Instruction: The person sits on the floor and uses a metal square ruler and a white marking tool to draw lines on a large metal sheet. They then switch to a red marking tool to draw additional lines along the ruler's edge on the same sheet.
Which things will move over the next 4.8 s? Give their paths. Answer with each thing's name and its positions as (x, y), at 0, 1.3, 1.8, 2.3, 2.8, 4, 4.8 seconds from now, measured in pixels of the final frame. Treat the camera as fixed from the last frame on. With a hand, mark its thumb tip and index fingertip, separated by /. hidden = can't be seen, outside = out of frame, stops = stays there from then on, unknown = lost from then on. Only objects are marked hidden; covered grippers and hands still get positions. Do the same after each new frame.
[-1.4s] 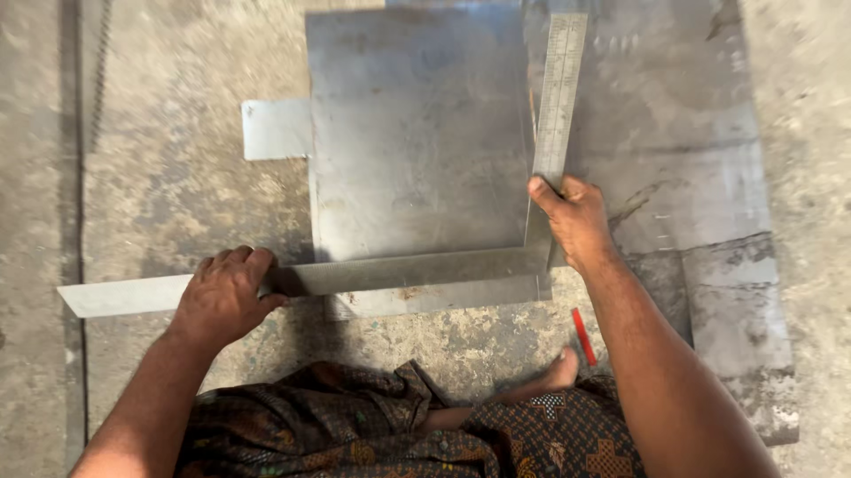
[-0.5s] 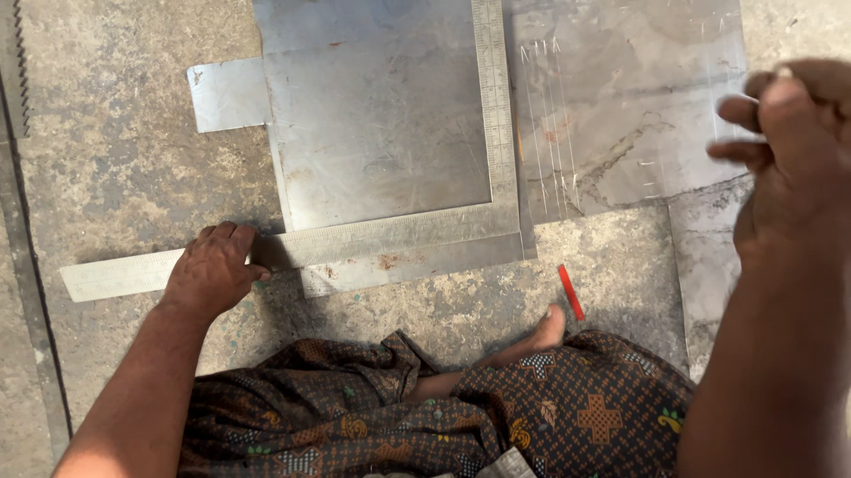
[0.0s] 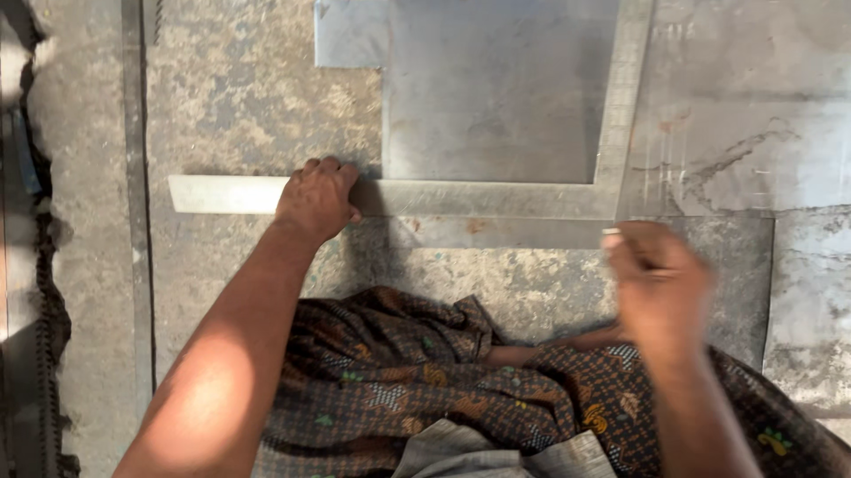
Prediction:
L-shaped metal square ruler: (472, 199) (451, 208) (464, 210) (487, 211) (480, 209) stops
small white marking chalk: (610, 232) hidden hidden (469, 234) (466, 233) (448, 232) (481, 239)
right hand: (612, 242)/(617, 230) (393, 295)/(394, 282) (430, 258)/(433, 253) (470, 242)/(473, 238) (470, 243)/(471, 241) (452, 237)/(453, 238) (485, 245)/(484, 239)

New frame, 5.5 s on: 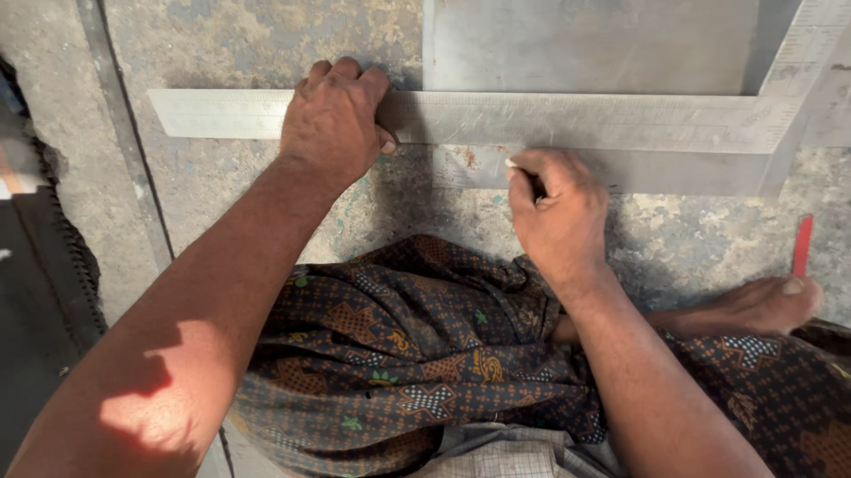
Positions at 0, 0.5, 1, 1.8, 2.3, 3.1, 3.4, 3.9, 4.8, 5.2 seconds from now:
L-shaped metal square ruler: (549, 121) (551, 114) (542, 121) (533, 120) (532, 110) (531, 106) (533, 106) (533, 107) (524, 114) (534, 110)
small white marking chalk: (511, 163) (506, 149) (498, 164) (641, 158) (742, 154) (700, 142) (702, 143) (703, 143) (692, 152) (698, 153)
left hand: (391, 149)/(371, 94) (393, 141)/(372, 86) (374, 110)/(372, 83) (368, 121)/(369, 82) (373, 142)/(356, 83) stops
right hand: (516, 171)/(515, 166) (512, 156)/(514, 150) (507, 166)/(506, 168) (505, 180)/(507, 183) (752, 166)/(751, 154) (705, 156)/(702, 150) (710, 159)/(700, 159) (711, 160)/(706, 155) (697, 166)/(698, 161) (702, 170)/(701, 162)

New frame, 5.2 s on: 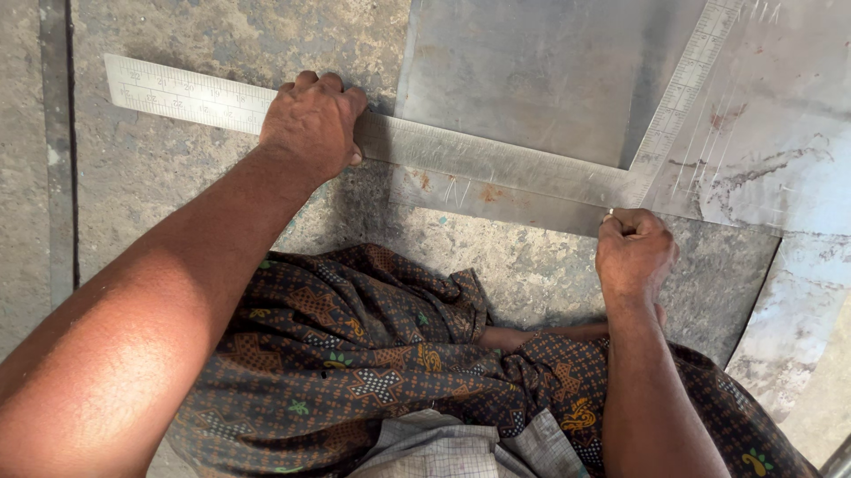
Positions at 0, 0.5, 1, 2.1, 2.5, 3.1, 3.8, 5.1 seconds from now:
L-shaped metal square ruler: (495, 161) (491, 161) (488, 157) (463, 133) (470, 148) (479, 161) (483, 159) (486, 159)
small white marking chalk: (610, 212) (608, 211) (608, 208) (746, 200) (826, 195) (593, 215) (587, 205) (583, 223)
left hand: (357, 162)/(344, 109) (354, 162)/(343, 108) (351, 157)/(341, 102) (344, 142)/(328, 92) (352, 150)/(339, 101) (342, 157)/(334, 109) (348, 157)/(337, 105) (350, 161)/(339, 109)
right hand: (613, 225)/(612, 220) (611, 223)/(611, 218) (612, 220)/(609, 216) outside (822, 202)/(838, 205) (597, 224)/(596, 218) (592, 217)/(588, 213) (592, 236)/(585, 230)

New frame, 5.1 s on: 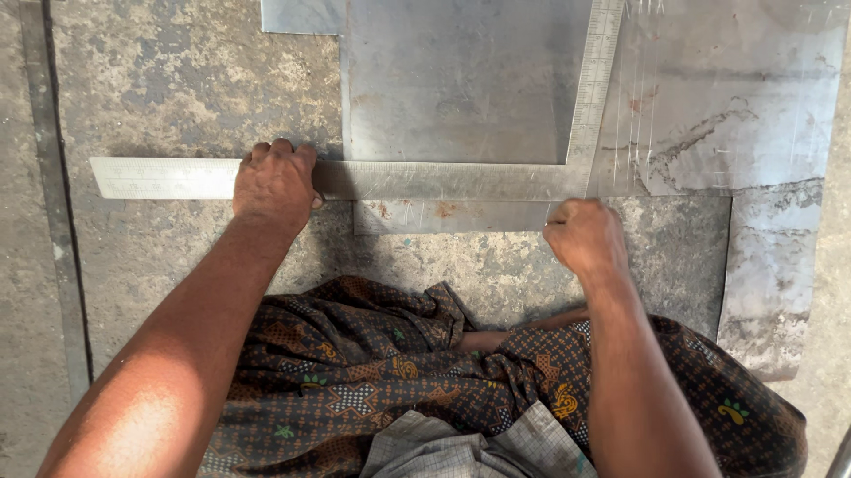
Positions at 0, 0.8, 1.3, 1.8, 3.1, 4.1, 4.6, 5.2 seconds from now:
small white marking chalk: (547, 223) (541, 205) (563, 209) (653, 157) (563, 181) hidden hidden (559, 207)
left hand: (316, 205)/(299, 161) (316, 202)/(298, 161) (311, 203)/(293, 158) (306, 196)/(292, 156) (299, 203)/(279, 166) (309, 199)/(285, 159) stops
right hand: (557, 234)/(550, 229) (549, 215)/(544, 213) (573, 219)/(569, 212) (659, 169)/(660, 164) (569, 186)/(569, 178) (698, 291)/(691, 298) (697, 312)/(697, 318) (567, 210)/(562, 205)

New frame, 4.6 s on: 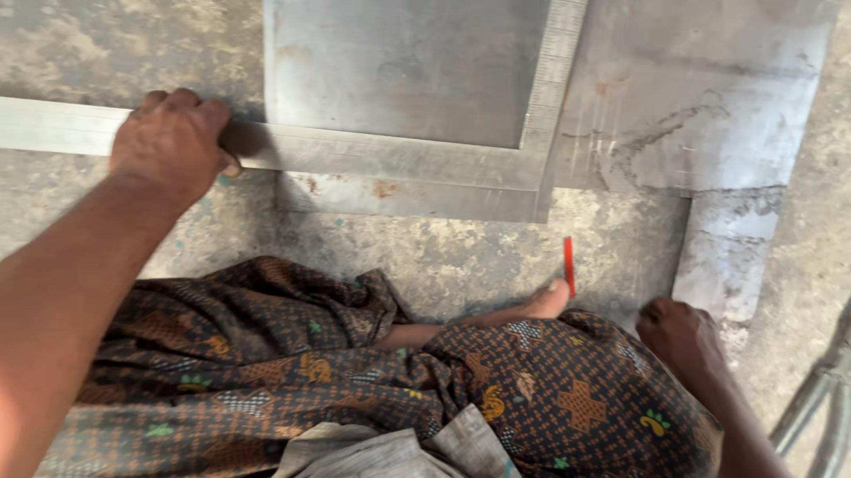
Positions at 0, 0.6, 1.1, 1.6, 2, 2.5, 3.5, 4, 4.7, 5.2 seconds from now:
small white marking chalk: hidden (511, 195) (506, 193) (499, 198) (497, 193) (545, 166) (530, 152) (503, 168) (441, 194) (441, 193)
left hand: (237, 171)/(215, 124) (232, 175)/(213, 128) (236, 173)/(220, 124) (229, 165)/(223, 124) (231, 163)/(223, 123) (219, 156)/(221, 121) (208, 175)/(172, 115) (207, 174)/(175, 118) (209, 173)/(186, 123) (210, 172)/(184, 117)
right hand: (641, 310)/(641, 316) (518, 199)/(514, 194) (512, 204)/(510, 199) (508, 210)/(503, 203) (503, 205)/(501, 198) (551, 178)/(552, 173) (529, 158)/(532, 151) (507, 178)/(508, 170) (446, 201)/(447, 194) (447, 201)/(448, 195)

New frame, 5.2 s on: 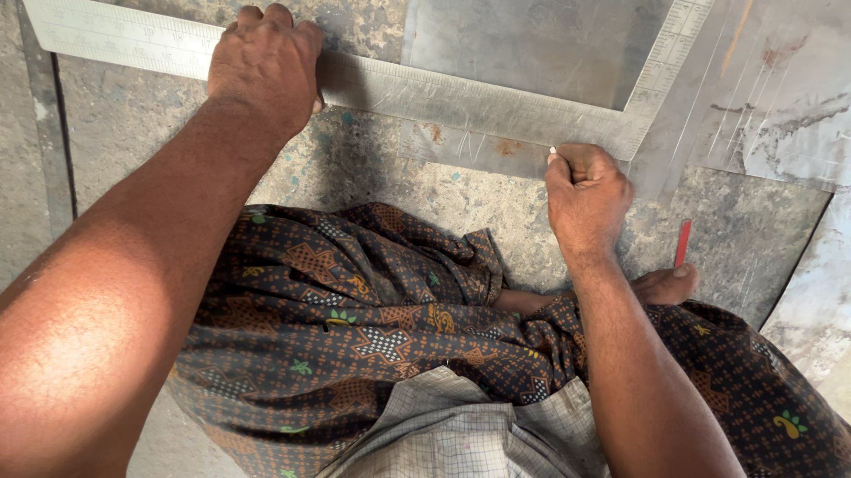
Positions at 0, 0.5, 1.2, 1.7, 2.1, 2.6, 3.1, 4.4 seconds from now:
small white marking chalk: (552, 151) (552, 150) (548, 163) (548, 150) (565, 171) (563, 155) (561, 152) (554, 170)
left hand: (310, 102)/(292, 38) (304, 95)/(291, 34) (293, 76)/(288, 38) (291, 77)/(293, 37) (296, 80)/(289, 35) (293, 80)/(290, 40) (293, 86)/(285, 43) (297, 74)/(293, 30)
right hand: (557, 160)/(559, 155) (557, 161)/(558, 157) (558, 169)/(553, 166) (555, 159)/(554, 156) (577, 177)/(572, 170) (568, 163)/(573, 149) (568, 163)/(567, 154) (572, 178)/(565, 170)

